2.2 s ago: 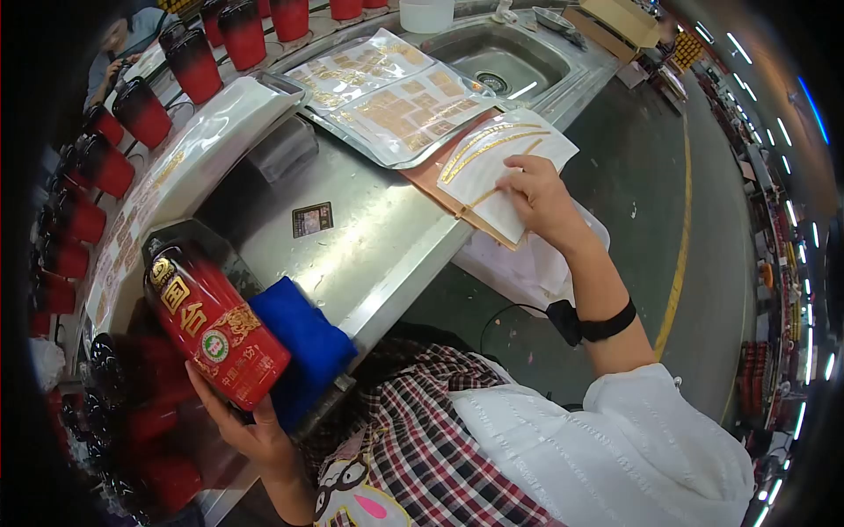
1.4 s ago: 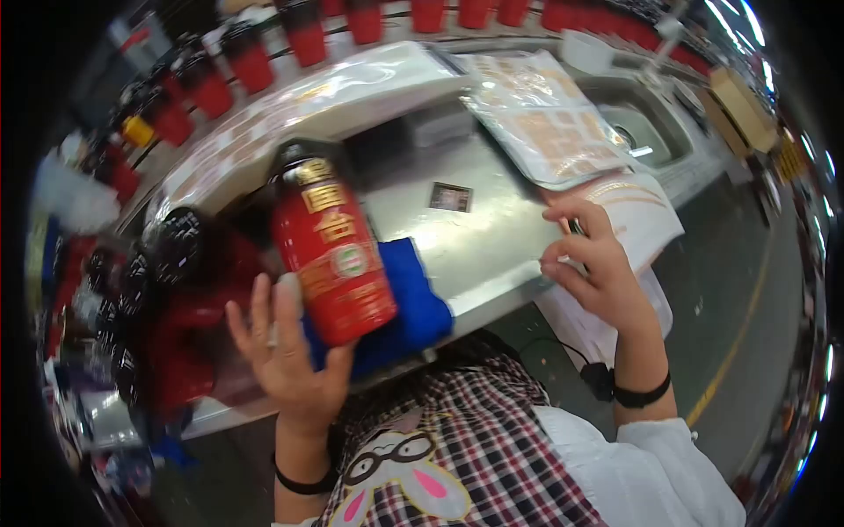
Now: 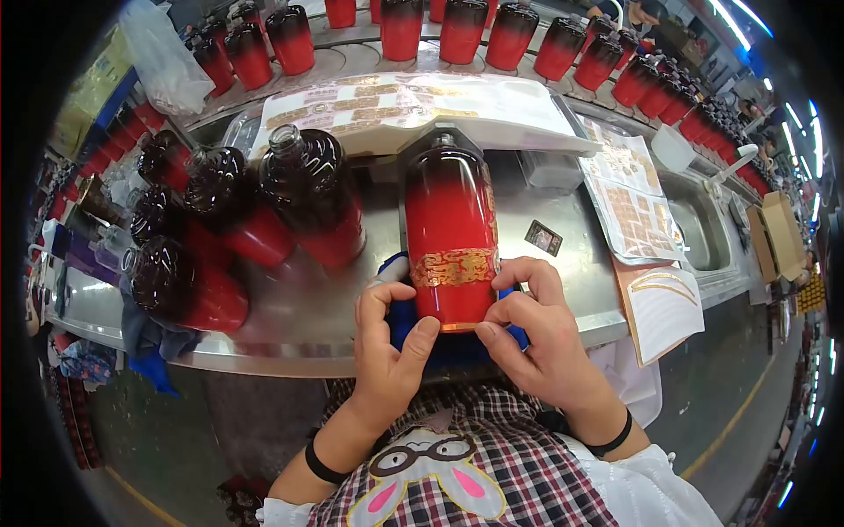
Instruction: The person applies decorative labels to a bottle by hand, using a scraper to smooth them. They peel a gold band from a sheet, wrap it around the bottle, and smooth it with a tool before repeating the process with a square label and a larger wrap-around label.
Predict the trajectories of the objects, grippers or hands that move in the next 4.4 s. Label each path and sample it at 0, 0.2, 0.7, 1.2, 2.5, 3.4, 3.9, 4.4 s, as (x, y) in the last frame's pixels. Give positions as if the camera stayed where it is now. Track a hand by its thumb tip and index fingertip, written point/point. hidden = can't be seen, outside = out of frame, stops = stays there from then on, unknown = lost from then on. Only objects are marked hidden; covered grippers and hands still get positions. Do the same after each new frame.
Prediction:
thin gold band decal: (458, 325) (458, 325) (459, 326) (463, 325) (486, 323) (490, 320) stops
left hand: (429, 320)/(407, 293) (431, 315)/(405, 287) (435, 316)/(405, 284) (435, 316)/(405, 283) (447, 355)/(462, 360) (449, 351)/(466, 354) (449, 354)/(463, 358) (458, 345)/(476, 355)
right hand: (483, 332)/(494, 323) (484, 332)/(497, 324) (482, 333)/(499, 324) (486, 329)/(503, 321) (506, 332)/(509, 324) (513, 330)/(525, 327) stops

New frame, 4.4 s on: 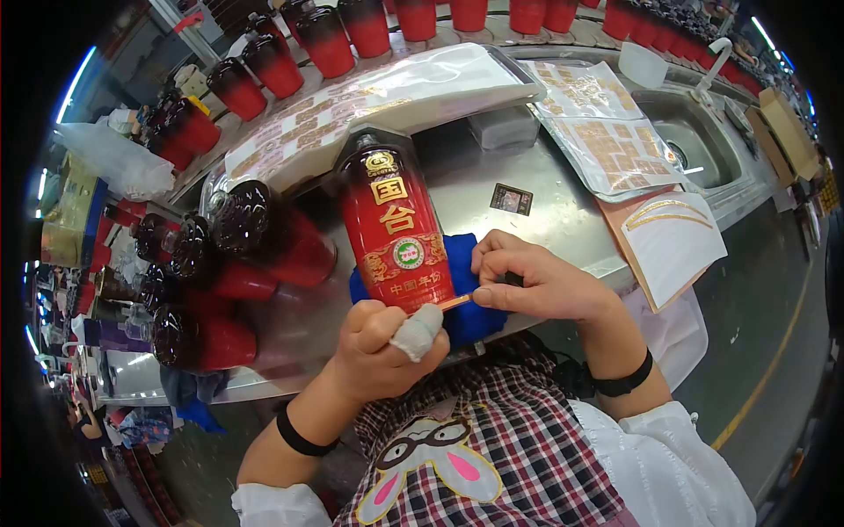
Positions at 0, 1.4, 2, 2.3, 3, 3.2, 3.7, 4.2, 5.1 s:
thin gold band decal: (452, 303) (451, 302) (446, 302) (455, 298) (443, 304) (454, 296) (436, 308) (439, 306) (433, 310)
dark green scraper: (512, 279) (506, 277) (502, 277) (501, 278) (499, 278) (499, 277) (503, 279) (495, 319) (488, 321)
left hand: (423, 334)/(436, 342) (422, 338)/(437, 340) (423, 339)/(433, 343) (430, 332)/(445, 337) (418, 341)/(430, 343) (430, 340)/(450, 336) (412, 340)/(421, 343) (427, 302)/(395, 265) (414, 308)/(381, 268)
right hand: (476, 304)/(494, 298) (473, 299)/(486, 293) (468, 299)/(483, 291) (470, 300)/(482, 291) (465, 300)/(478, 291) (465, 299)/(480, 290) (469, 296)/(483, 289) (482, 303)/(479, 286) (473, 308)/(469, 294)

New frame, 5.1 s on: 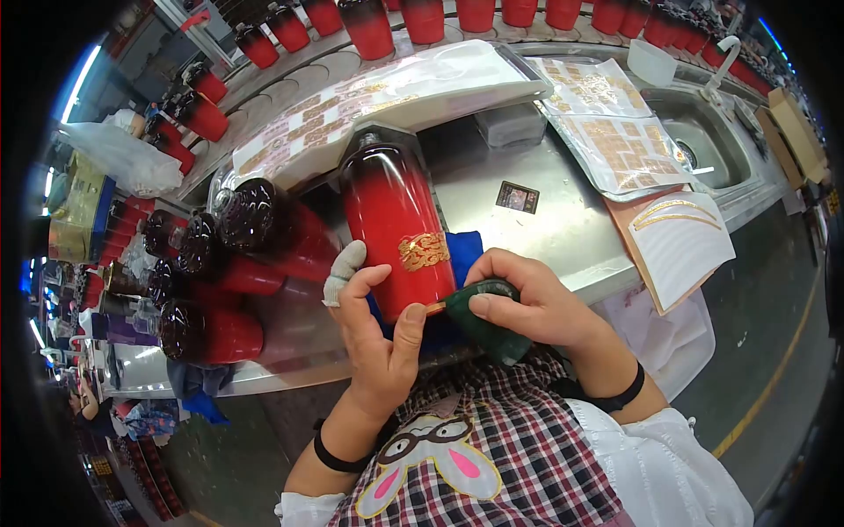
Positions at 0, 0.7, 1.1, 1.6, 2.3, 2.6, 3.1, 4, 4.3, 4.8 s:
thin gold band decal: (434, 308) (436, 307) (428, 311) (426, 311) (423, 312) (414, 315) (415, 316) (413, 316) (413, 315) (424, 313)
dark green scraper: (489, 320) (493, 317) (494, 315) (502, 307) (476, 291) (460, 302) (464, 301) (466, 303) (467, 304) (475, 255)
left hand: (416, 305)/(383, 265) (432, 308)/(376, 258) (418, 320)/(375, 276) (437, 338)/(450, 331) (411, 318)/(393, 271) (423, 316)/(380, 260) (428, 309)/(375, 249) (428, 312)/(359, 246) (431, 311)/(353, 244) (421, 317)/(346, 251)
right hand: (474, 306)/(471, 293) (480, 302)/(476, 291) (483, 299)/(479, 288) (491, 284)/(488, 273) (462, 273)/(471, 252) (447, 284)/(455, 264) (451, 283)/(457, 266) (454, 289)/(460, 272) (452, 288)/(458, 271) (460, 253)/(465, 230)

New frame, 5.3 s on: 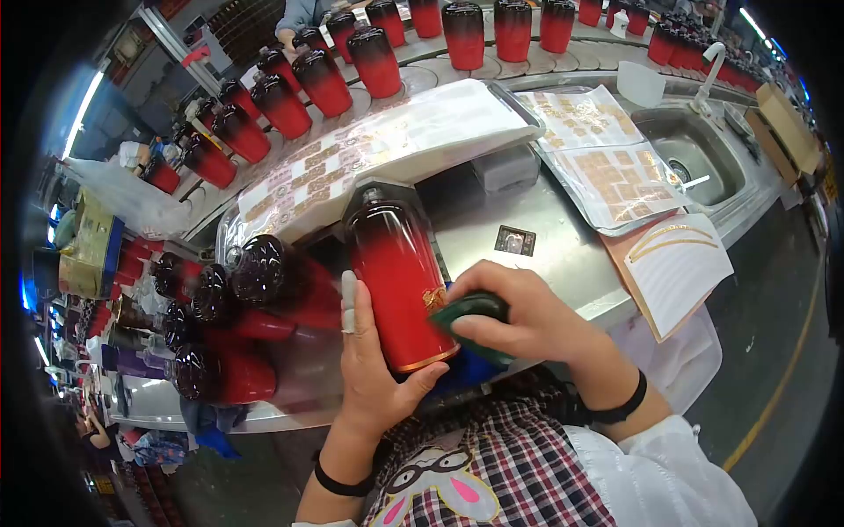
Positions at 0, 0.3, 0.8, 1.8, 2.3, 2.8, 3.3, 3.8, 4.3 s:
dark green scraper: (473, 324) (488, 285) (475, 285) (464, 287) (474, 291) (484, 295) (499, 294) (490, 309) (484, 311)
left hand: (449, 367)/(356, 281) (461, 395)/(418, 314) (457, 370)/(365, 289) (406, 309)/(349, 264) (472, 357)/(450, 298) (442, 365)/(379, 308) (475, 370)/(466, 322) (431, 332)/(357, 270) (410, 310)/(351, 259)
right hand: (458, 322)/(455, 300) (473, 276)/(476, 254) (479, 300)/(463, 264) (480, 321)/(443, 283) (476, 331)/(441, 288) (476, 312)/(472, 284) (491, 287)/(499, 271) (483, 301)/(488, 287) (477, 304)/(482, 288)

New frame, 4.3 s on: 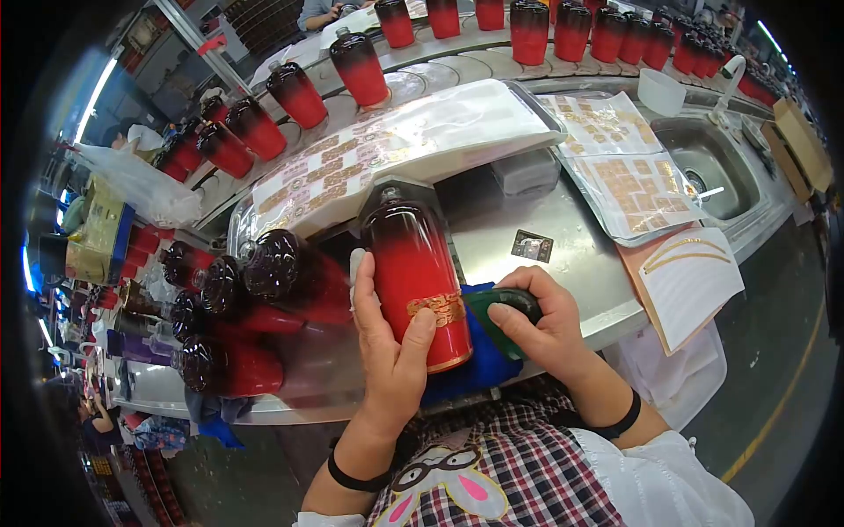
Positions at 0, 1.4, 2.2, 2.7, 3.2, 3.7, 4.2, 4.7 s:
thin gold band decal: (450, 365) (431, 369) (436, 365) (442, 368) (438, 374) (436, 376) (439, 377) (435, 368)
dark green scraper: (500, 318) (565, 247) hidden hidden hidden hidden hidden hidden
left hand: (426, 313)/(367, 258) (438, 372)/(378, 305) (435, 367)/(373, 302) (413, 378)/(378, 324) (392, 368)/(380, 330) (391, 365)/(378, 331) (392, 369)/(378, 332) (396, 376)/(351, 306)
right hand: (494, 311)/(499, 294) (561, 229)/(546, 196) (672, 190)/(651, 171) (634, 140)/(616, 128) (687, 181)/(673, 178) (678, 162)/(682, 162) (583, 130)/(587, 126) (523, 161)/(535, 157)

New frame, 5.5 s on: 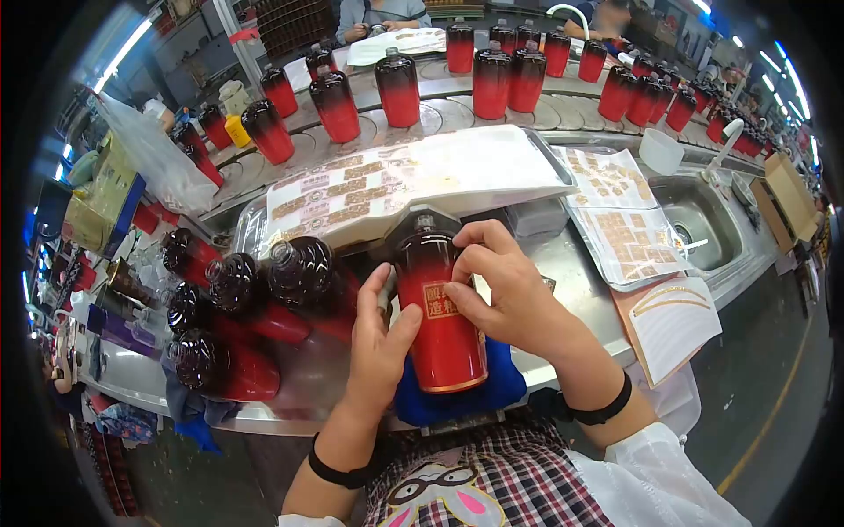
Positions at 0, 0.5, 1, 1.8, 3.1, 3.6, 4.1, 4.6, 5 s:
square gold character label: (440, 299) (438, 297) (436, 287) stops
left hand: (417, 309)/(393, 266) (420, 292)/(390, 255) (422, 282)/(398, 251) (428, 287)/(399, 249) stops
right hand: (453, 286)/(467, 279) (459, 326)/(451, 284) (454, 324)/(448, 276) (483, 320)/(475, 291) (488, 316)/(472, 296) stops

